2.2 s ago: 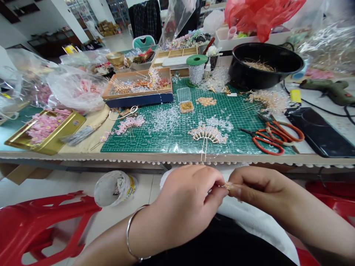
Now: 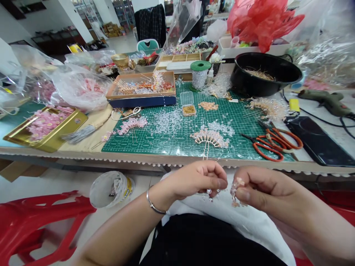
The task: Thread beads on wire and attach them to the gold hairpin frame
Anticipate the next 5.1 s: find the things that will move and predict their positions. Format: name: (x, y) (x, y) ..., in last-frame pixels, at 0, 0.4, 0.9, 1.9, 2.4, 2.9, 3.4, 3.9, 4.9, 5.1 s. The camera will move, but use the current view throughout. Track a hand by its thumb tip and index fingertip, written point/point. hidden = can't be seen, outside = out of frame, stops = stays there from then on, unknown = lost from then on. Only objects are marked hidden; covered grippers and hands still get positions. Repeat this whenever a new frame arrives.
wire sprig with clear and peach beads: (234, 193) (226, 169) (222, 175) (222, 190) (225, 202) (226, 220) (227, 208) (228, 191) (225, 197) (225, 205)
left hand: (237, 193)/(225, 183) (230, 204)/(234, 212) (208, 200)/(217, 208) (209, 166)/(202, 173) (218, 189)/(221, 184) (221, 199)/(219, 211) (232, 213)/(224, 201) (238, 204)/(230, 199) (227, 223)/(225, 210) (218, 198)/(210, 198)
right hand: (229, 186)/(239, 199) (232, 169)/(237, 182) (227, 178)/(234, 192) (235, 194)/(230, 203) (238, 202)/(228, 206) (243, 232)/(224, 222) (245, 213)/(231, 220) (246, 211)/(227, 203) (236, 200)/(240, 222) unknown

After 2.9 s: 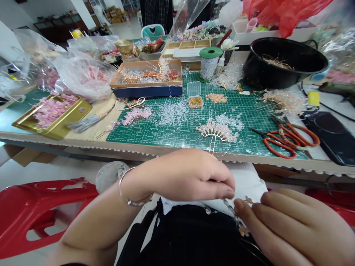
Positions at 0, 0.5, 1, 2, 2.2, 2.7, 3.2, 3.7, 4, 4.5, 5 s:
wire sprig with clear and peach beads: (235, 215) (236, 203) (237, 186) (236, 191) (236, 199) (234, 203) (233, 206) (234, 196) (233, 190) (236, 171) (235, 165)
left hand: (231, 193)/(228, 205) (242, 208)/(232, 195) (250, 200)/(240, 194) (238, 218)/(235, 205) (229, 193)/(219, 192) (247, 196)/(236, 191) (256, 205)/(237, 199) (254, 197)/(235, 192) (254, 198)/(235, 188) (239, 185)/(240, 191) (231, 173)/(242, 178)
right hand: (253, 228)/(232, 216) (255, 209)/(239, 215) (256, 207)/(236, 197) (247, 195)/(250, 218) unknown

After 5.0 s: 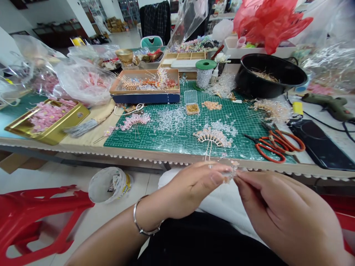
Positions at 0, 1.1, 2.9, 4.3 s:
wire sprig with clear and peach beads: (230, 169) (224, 176) hidden (225, 195)
left hand: (227, 176)/(237, 181) (236, 187)/(220, 181) unknown
right hand: (239, 182)/(235, 182) (231, 179)/(228, 185) (238, 193)/(229, 191) (236, 197)/(227, 203)

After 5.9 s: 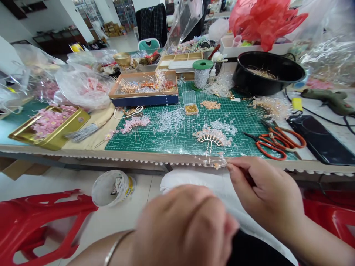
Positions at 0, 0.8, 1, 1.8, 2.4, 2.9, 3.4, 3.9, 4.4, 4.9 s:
wire sprig with clear and peach beads: (217, 163) (221, 195) (221, 199) (218, 183) (228, 183) (222, 194) (212, 174) (224, 188) (218, 188) (228, 181)
left hand: (203, 199)/(205, 194) (234, 178)/(224, 185) (235, 182)/(223, 183) (217, 203)/(220, 221) (228, 201)/(220, 185) (267, 221)/(235, 206) (222, 177)/(213, 177) (209, 184)/(213, 186) (210, 181)/(211, 186) (212, 185)/(211, 193)
right hand: (232, 167)/(228, 167) (236, 197)/(231, 203) (242, 207)/(229, 206) (246, 204)/(225, 192) (246, 198)/(237, 192) (246, 203)/(230, 195) (237, 191)/(222, 177) (222, 189)/(212, 167) (218, 196)/(211, 185) (221, 186)/(218, 183)

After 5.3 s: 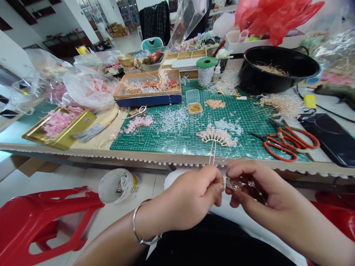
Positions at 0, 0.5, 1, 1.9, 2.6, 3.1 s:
wire sprig with clear and peach beads: (236, 184) (235, 187) (228, 189) (233, 184) hidden hidden
left hand: (220, 186)/(220, 194) (224, 186)/(228, 194) (228, 182)/(227, 189) (225, 183)/(224, 191) (241, 194)/(241, 198) (206, 138)/(204, 148)
right hand: (236, 190)/(229, 178) (231, 189)/(229, 183) (238, 207)/(227, 185) (238, 187)/(235, 191) (255, 190)/(246, 195) (316, 168)/(310, 185)

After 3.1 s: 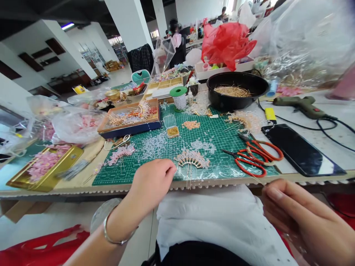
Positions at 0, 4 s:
gold fan-shaped beaded hairpin frame: (191, 161) (213, 260)
left hand: (174, 167)/(174, 176) (195, 246)/(196, 232)
right hand: (266, 190)/(270, 206) (201, 234)/(225, 248)

